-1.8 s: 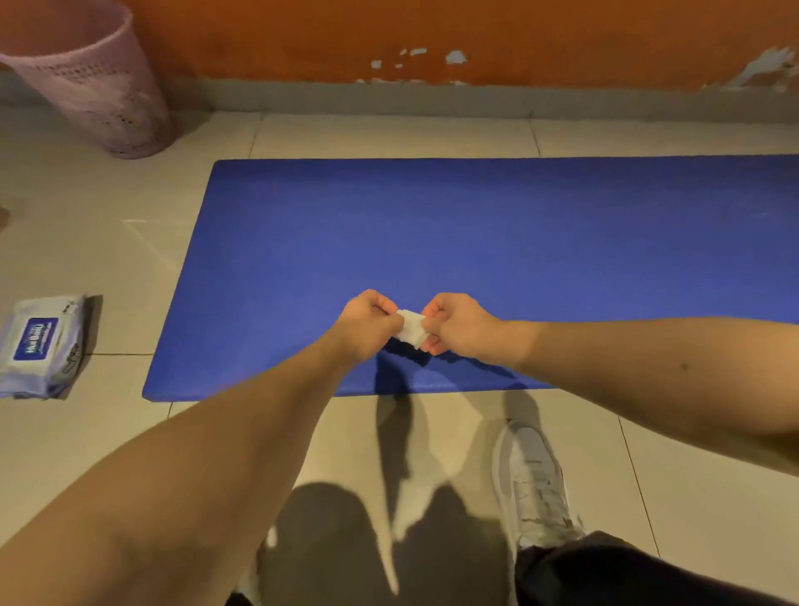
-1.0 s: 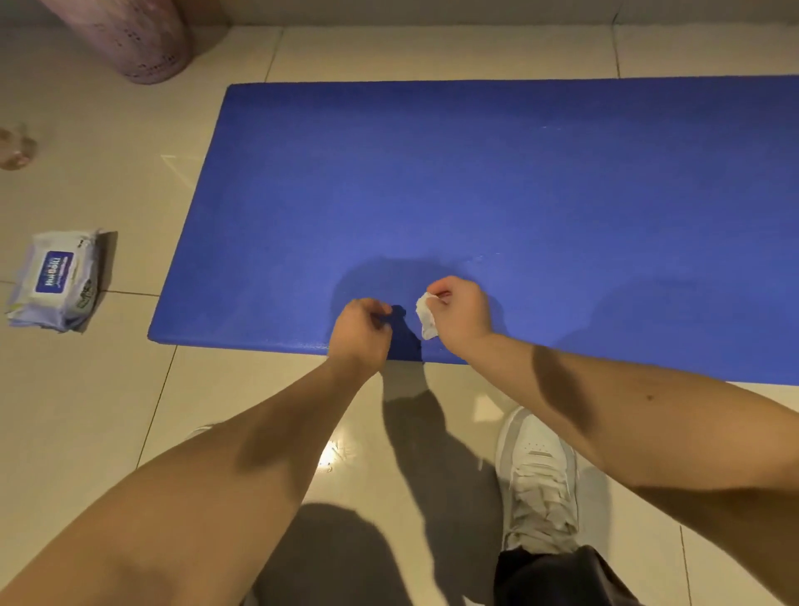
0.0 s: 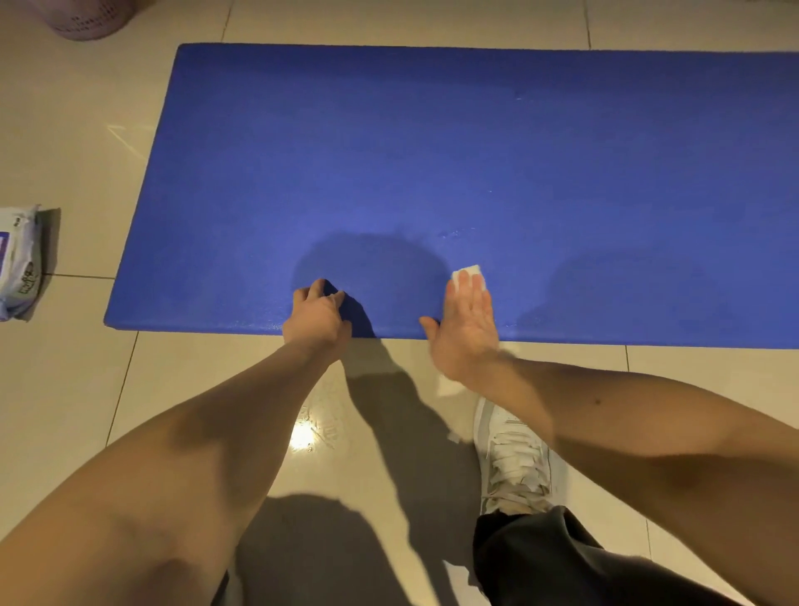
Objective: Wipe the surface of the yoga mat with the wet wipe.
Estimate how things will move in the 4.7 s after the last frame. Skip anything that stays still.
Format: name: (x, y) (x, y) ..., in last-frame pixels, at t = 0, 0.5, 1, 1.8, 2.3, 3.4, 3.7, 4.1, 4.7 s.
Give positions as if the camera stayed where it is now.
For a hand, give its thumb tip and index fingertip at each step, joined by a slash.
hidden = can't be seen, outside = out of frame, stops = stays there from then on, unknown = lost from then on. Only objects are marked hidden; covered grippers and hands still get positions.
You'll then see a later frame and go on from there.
white wet wipe: (468, 282) (463, 296) (470, 249) (397, 234) (446, 205) (481, 165) (377, 174) (454, 155) (469, 142)
left hand: (340, 317)/(337, 288) (332, 309)/(335, 287) (351, 290)/(337, 262) (351, 275)/(335, 258) (350, 260)/(333, 238) (351, 235)/(336, 212) (353, 232)/(339, 210) (356, 219)/(339, 196) (358, 208)/(341, 185)
right hand: (428, 315)/(458, 276) (427, 332)/(452, 292) (432, 279)/(458, 245) (364, 270)/(382, 230) (401, 227)/(429, 197) (439, 182)/(470, 160) (353, 209)/(357, 177) (410, 175)/(437, 151) (419, 156)/(453, 136)

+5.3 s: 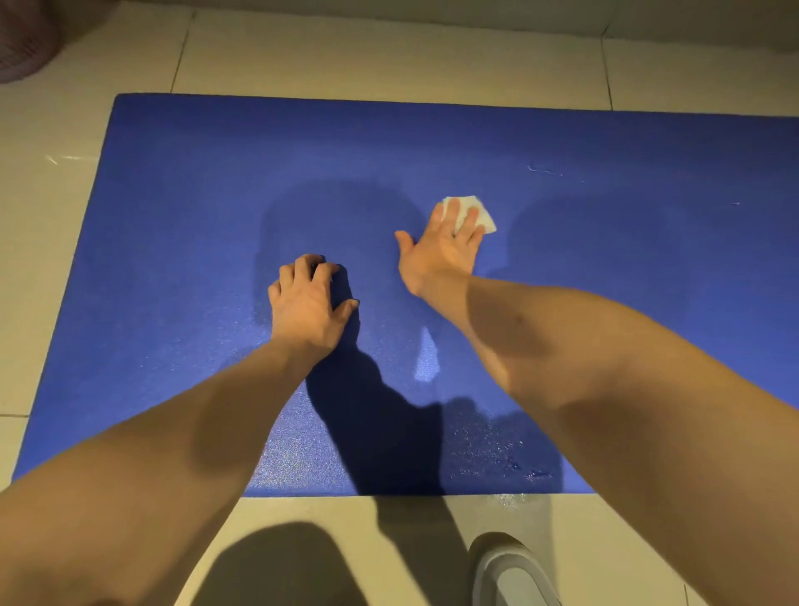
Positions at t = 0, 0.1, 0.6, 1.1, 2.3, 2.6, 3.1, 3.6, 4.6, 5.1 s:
white wet wipe: (467, 216) (412, 213) (458, 196) (469, 186) (443, 161) (421, 155) (372, 239) (409, 266) (461, 182) (428, 128)
left hand: (353, 298)/(334, 266) (353, 296)/(334, 264) (352, 285)/(331, 254) (348, 276)/(325, 246) (354, 263)/(332, 235) (353, 262)/(332, 233) (359, 241)/(337, 222) (391, 263)/(384, 267) (384, 213)/(373, 214) (384, 197)/(357, 159)
right hand: (407, 235)/(446, 206) (363, 245)/(390, 207) (402, 213)/(439, 188) (414, 203)/(452, 177) (387, 176)/(423, 151) (391, 188)/(408, 150) (385, 229)/(372, 203) (430, 264)/(449, 259) (470, 179)/(460, 166) (422, 147)/(415, 122)

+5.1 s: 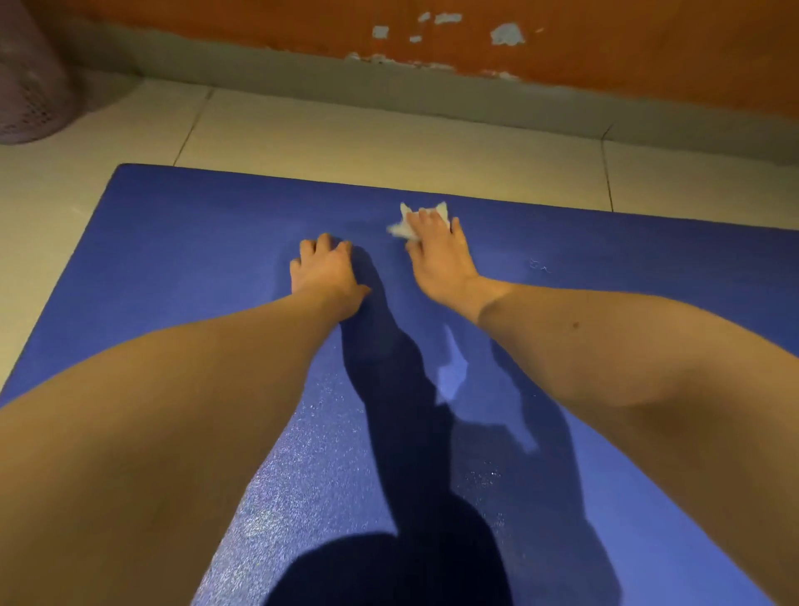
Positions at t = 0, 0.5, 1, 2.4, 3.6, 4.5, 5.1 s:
white wet wipe: (421, 221) (389, 217) (450, 212) (433, 252) (428, 290) (527, 316) (534, 340)
left hand: (369, 287)/(346, 245) (369, 298)/(346, 249) (370, 298)/(348, 249) (386, 327)/(359, 285) (379, 347)/(355, 305) (369, 376)/(344, 329) (372, 393)/(346, 345)
right hand: (413, 240)/(409, 213) (370, 250)/(382, 214) (414, 233)/(447, 209) (412, 289)/(429, 249) (400, 339)/(418, 292) (478, 342)/(522, 315) (482, 377)/(518, 339)

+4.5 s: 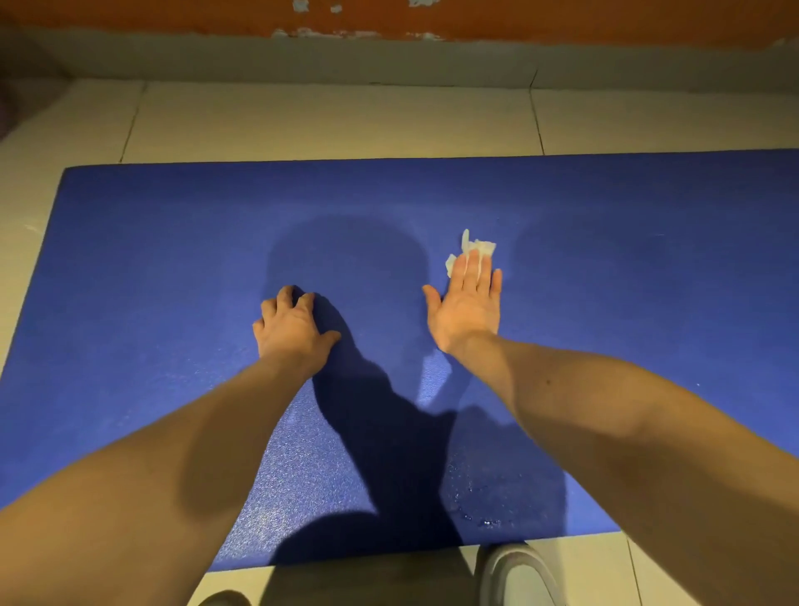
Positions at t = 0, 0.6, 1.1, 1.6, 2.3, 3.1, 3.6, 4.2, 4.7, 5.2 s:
white wet wipe: (471, 257) (479, 277) (402, 309) (374, 327) (413, 343) (386, 385) (441, 387) (477, 398) (505, 414) (421, 450)
left hand: (336, 330)/(309, 292) (341, 344)/(312, 306) (346, 359)/(321, 317) (338, 375)/(314, 330) (336, 402)/(323, 354) (324, 430)/(325, 375) (330, 436)/(327, 384) (338, 461)/(336, 407) (340, 488)/(337, 435) (351, 514)/(346, 458)
right hand: (431, 287)/(468, 257) (438, 317)/(466, 279) (378, 361)/(387, 312) (345, 381)/(366, 329) (375, 398)/(401, 346) (368, 449)/(381, 387) (397, 444)/(426, 389) (428, 447)/(464, 395) (456, 463)/(497, 411) (398, 518)/(411, 446)

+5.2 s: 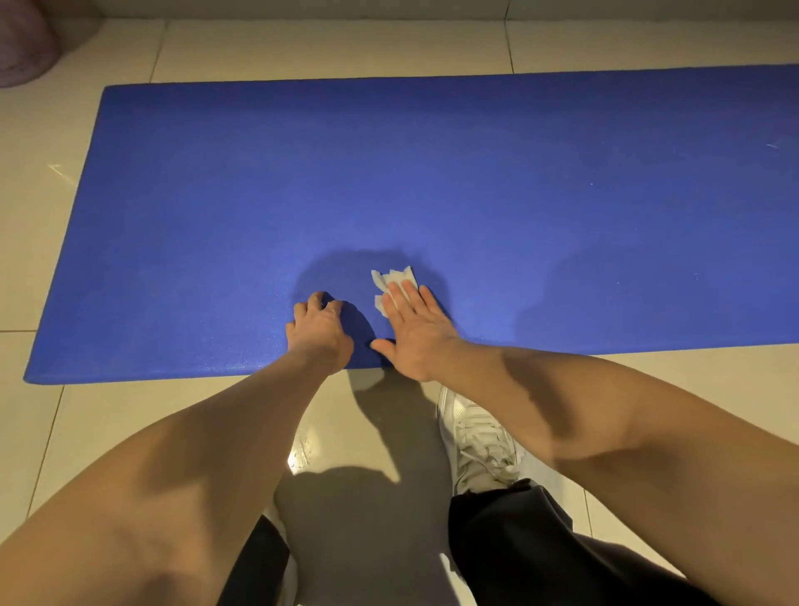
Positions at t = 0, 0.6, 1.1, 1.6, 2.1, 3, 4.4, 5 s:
white wet wipe: (395, 289) (380, 315) (426, 315) (370, 338) (479, 323) (434, 307) (454, 315) (424, 295)
left hand: (338, 335)/(335, 300) (322, 358)/(328, 315) (304, 369)/(308, 326) (291, 373)/(296, 328) (321, 364)/(323, 320) (344, 336)/(346, 297) (377, 323)/(379, 286) (369, 312)/(366, 277)
right hand: (375, 336)/(388, 289) (364, 366)/(375, 316) (392, 362)/(420, 317) (384, 394)/(369, 342) (426, 359)/(471, 325) (402, 352)/(429, 305) (417, 342)/(457, 309) (408, 331)/(422, 288)

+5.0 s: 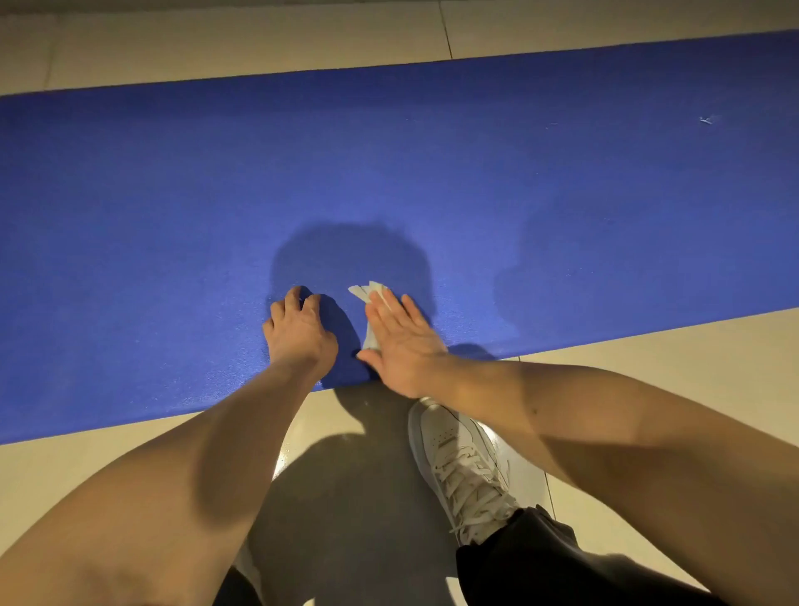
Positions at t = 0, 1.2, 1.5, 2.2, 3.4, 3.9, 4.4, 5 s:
white wet wipe: (373, 307) (385, 339) (380, 332) (387, 343) (417, 301) (446, 257) (398, 255) (374, 244)
left hand: (316, 332)/(311, 294) (384, 340)/(378, 317) (370, 335)/(365, 338) (382, 346)/(387, 326) (349, 310)/(347, 291) (359, 301)/(332, 259) (359, 299)/(333, 259) (330, 272)/(302, 238)
right hand: (360, 348)/(371, 299) (387, 331)/(380, 330) (385, 334)/(391, 317) (396, 315)/(404, 312) (378, 333)/(392, 292) (416, 291)/(437, 251) (382, 298)/(389, 252) (357, 287)/(361, 244)

